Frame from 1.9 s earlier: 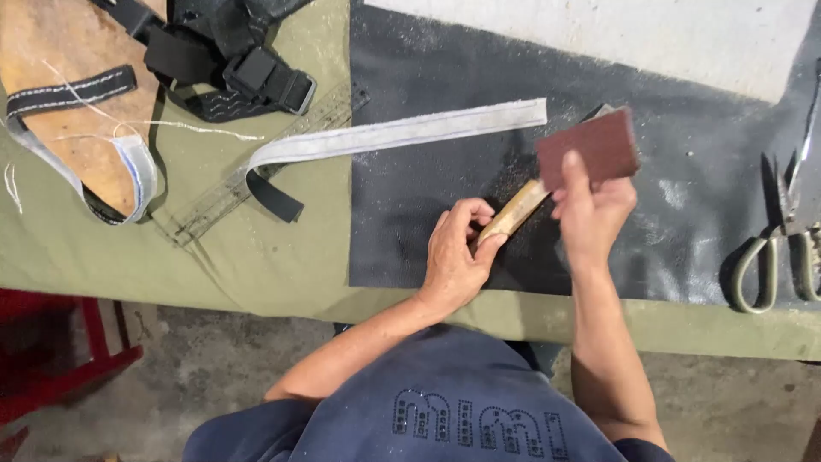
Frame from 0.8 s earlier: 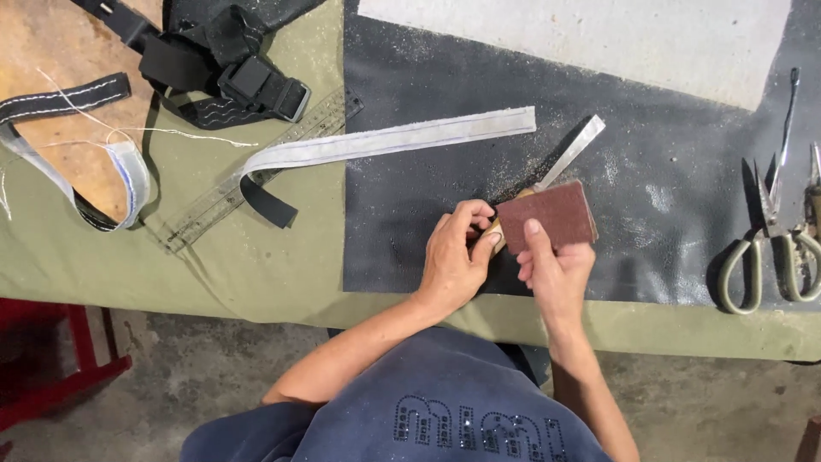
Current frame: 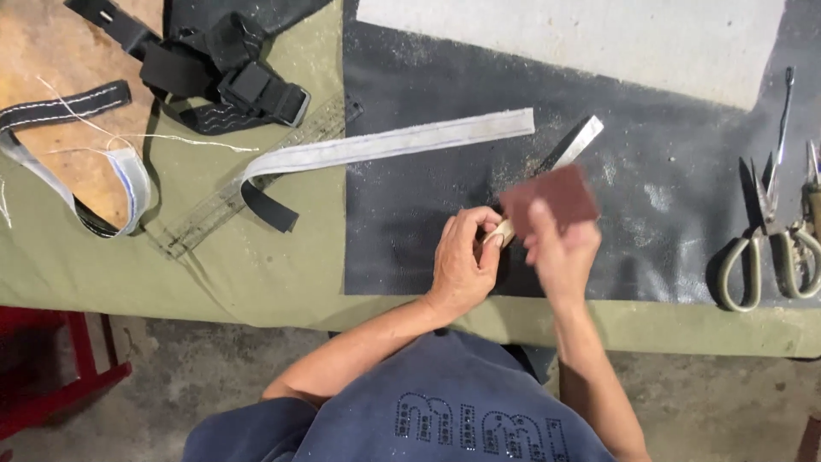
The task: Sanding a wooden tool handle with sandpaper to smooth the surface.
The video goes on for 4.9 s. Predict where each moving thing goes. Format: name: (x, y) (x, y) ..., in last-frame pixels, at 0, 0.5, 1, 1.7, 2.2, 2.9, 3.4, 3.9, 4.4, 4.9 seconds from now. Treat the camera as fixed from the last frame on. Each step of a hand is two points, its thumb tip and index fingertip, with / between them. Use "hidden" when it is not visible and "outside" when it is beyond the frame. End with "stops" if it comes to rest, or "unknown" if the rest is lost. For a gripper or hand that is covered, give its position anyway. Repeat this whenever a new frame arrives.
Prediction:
reddish-brown folded sandpaper: (549, 201) (601, 158) (563, 202) (547, 205) (608, 170) (601, 178) (558, 188) (587, 187) (575, 175) (571, 186)
wooden-handled chisel: (550, 173) (537, 194) (556, 171) (558, 170) (539, 196) (540, 194) (521, 211) (534, 196) (533, 197) (519, 210)
right hand: (539, 205)/(538, 219) (589, 155)/(583, 170) (551, 210)/(546, 228) (529, 212)/(528, 238) (590, 173)/(578, 193) (579, 183)/(571, 205) (548, 191)/(544, 220) (572, 192)/(556, 236) (567, 179)/(563, 188) (558, 188)/(548, 208)

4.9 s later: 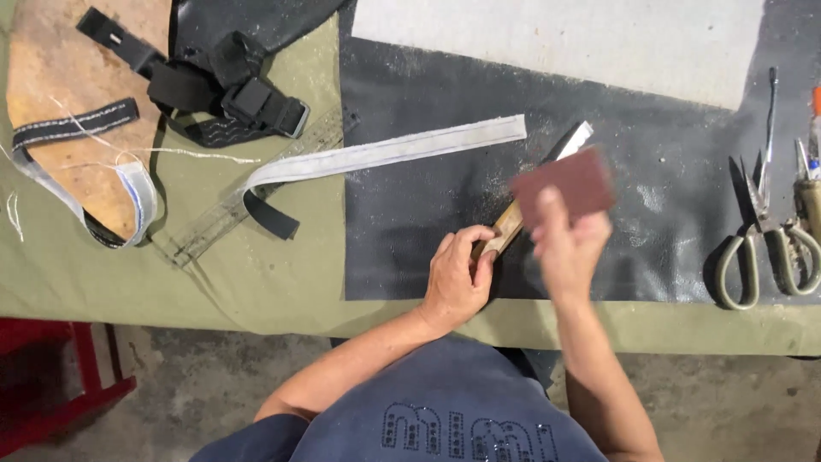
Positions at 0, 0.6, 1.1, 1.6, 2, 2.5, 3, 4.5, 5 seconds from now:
reddish-brown folded sandpaper: (563, 189) (589, 154) (557, 191) (559, 175) (569, 160) (558, 199) (560, 179) (599, 183) (547, 207)
wooden-handled chisel: (513, 213) (530, 197) (508, 221) (519, 208) (526, 203) (506, 221) (519, 207) (533, 201) (550, 176)
right hand: (550, 191)/(542, 210) (577, 165)/(576, 178) (544, 196)/(542, 206) (553, 182)/(556, 183) (566, 165)/(563, 163) (545, 206)/(537, 230) (554, 183)/(558, 182) (589, 180)/(577, 198) (541, 210)/(539, 238)

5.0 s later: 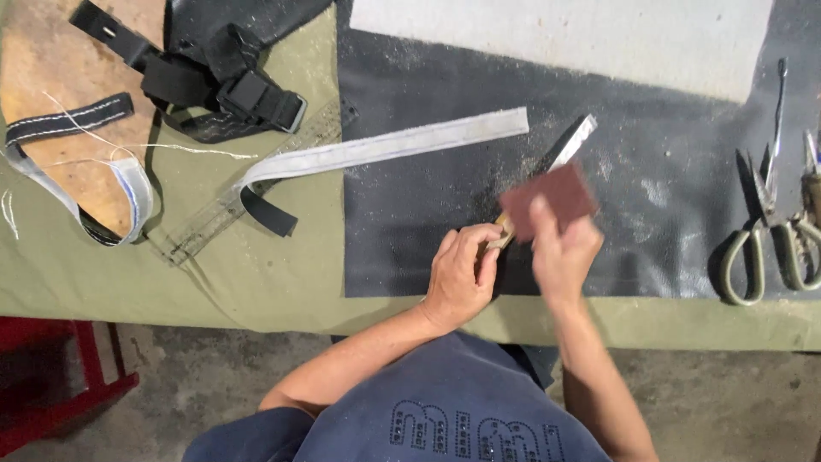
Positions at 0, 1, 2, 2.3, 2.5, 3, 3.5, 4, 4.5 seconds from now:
reddish-brown folded sandpaper: (549, 201) (556, 198) (544, 198) (540, 210) (575, 164) (544, 207) (600, 163) (548, 203) (540, 240)
wooden-handled chisel: (552, 169) (551, 172) (555, 161) (550, 171) (534, 197) (550, 175) (536, 193) (552, 172) (534, 200)
left hand: (496, 248)/(499, 237) (496, 248)/(498, 236) (498, 248)/(499, 238) (496, 248)/(499, 239) (497, 251)/(499, 244) (497, 250)/(498, 240) (497, 250)/(501, 241) (497, 250)/(498, 240) (487, 256)/(475, 239)
right hand: (543, 204)/(541, 232) (549, 193)/(546, 225) (541, 202)/(539, 220) (531, 216)/(532, 229) (574, 173)/(565, 187) (539, 207)/(537, 228) (589, 160)/(580, 180) (541, 211)/(543, 221) (526, 251)/(534, 251)

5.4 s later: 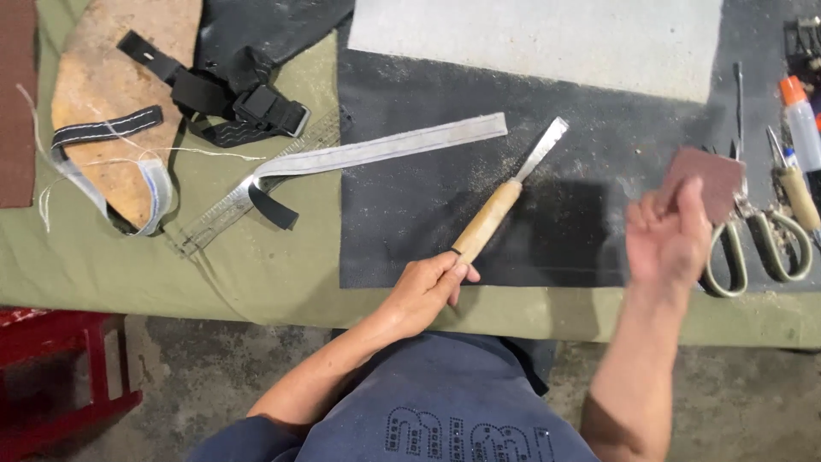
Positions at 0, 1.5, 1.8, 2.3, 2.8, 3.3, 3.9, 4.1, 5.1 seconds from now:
reddish-brown folded sandpaper: (703, 184) (565, 176) (526, 200) (576, 153) (556, 183) (534, 215) (552, 174) (547, 197) (546, 197)
wooden-handled chisel: (511, 191) (514, 175) (519, 174) (514, 179) (509, 181) (512, 188) (507, 184) (502, 192) (498, 197)
left hand: (462, 267)/(475, 283) (482, 238)/(470, 222) (481, 241)/(467, 222) (482, 240)/(464, 216) (476, 241)/(457, 217) (477, 242)/(462, 223) stops
right hand: (692, 179)/(681, 173) (549, 173)/(543, 209) (507, 198)/(513, 217) (555, 147)/(560, 168) (537, 171)/(535, 199) (516, 214)/(512, 242) (533, 173)/(529, 218) (522, 188)/(520, 216) (528, 196)/(525, 229)

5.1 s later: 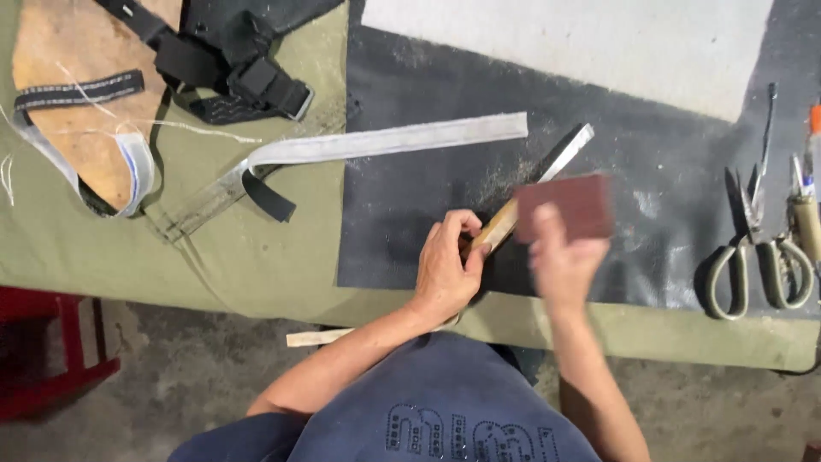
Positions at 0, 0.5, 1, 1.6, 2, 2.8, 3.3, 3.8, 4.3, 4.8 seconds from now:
reddish-brown folded sandpaper: (563, 209) (575, 190) (593, 181) (599, 170) (567, 202) (571, 175) (546, 201) (522, 222) (546, 194) (555, 198)
wooden-handled chisel: (514, 207) (527, 192) (528, 192) (529, 190) (521, 194) (526, 188) (500, 224) (536, 186) (504, 214) (506, 212)
thin flexible tan strip: (494, 239) (490, 240) (492, 233) (493, 232) (491, 232) (490, 230) (484, 249) (480, 251) (484, 246) (496, 234)
left hand: (488, 249)/(476, 230) (485, 246)/(476, 224) (482, 243)/(475, 218) (482, 242)/(472, 215) (481, 241)/(469, 212) (479, 240)/(468, 214) (478, 266)/(470, 235) (476, 258)/(459, 227) (475, 260)/(451, 227) (488, 252)/(465, 212)
right hand: (544, 206)/(538, 240) (558, 193)/(549, 225) (568, 174)/(566, 197) (576, 172)/(581, 192) (538, 201)/(545, 213) (549, 188)/(556, 209) (528, 211)/(529, 243) (493, 223)/(503, 238) (532, 201)/(539, 238) (536, 203)/(536, 213)

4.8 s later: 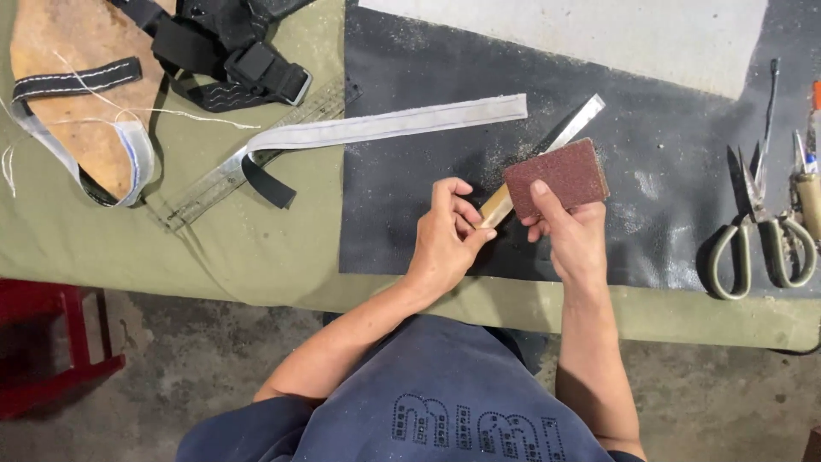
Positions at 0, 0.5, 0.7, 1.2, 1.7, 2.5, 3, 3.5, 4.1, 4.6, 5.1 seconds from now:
reddish-brown folded sandpaper: (555, 180) (571, 168) (568, 157) (544, 189) (582, 145) (587, 173) (577, 189) (566, 237) (567, 190) (595, 159) (559, 200)
wooden-handled chisel: (507, 194) (520, 181) (520, 178) (531, 162) (532, 165) (531, 164) (532, 166) (534, 165) (525, 166) stops
thin flexible tan strip: (496, 217) (513, 202) (504, 207) stops
left hand: (489, 234)/(465, 195) (503, 210)/(495, 177) (491, 219)/(481, 192) (492, 213)/(478, 192) (489, 216)/(471, 197) (490, 215)/(471, 200) (498, 222)/(478, 208) (496, 221)/(476, 207) (493, 217)/(474, 207) stops
right hand: (537, 185)/(536, 195) (548, 163)/(551, 166) (547, 160)/(552, 163) (527, 197)/(527, 215) (563, 141)/(554, 179) (562, 165)/(550, 192) (553, 175)/(544, 191) (542, 220)/(508, 251) (545, 172)/(529, 205) (573, 146)/(555, 177) (533, 183)/(521, 219)

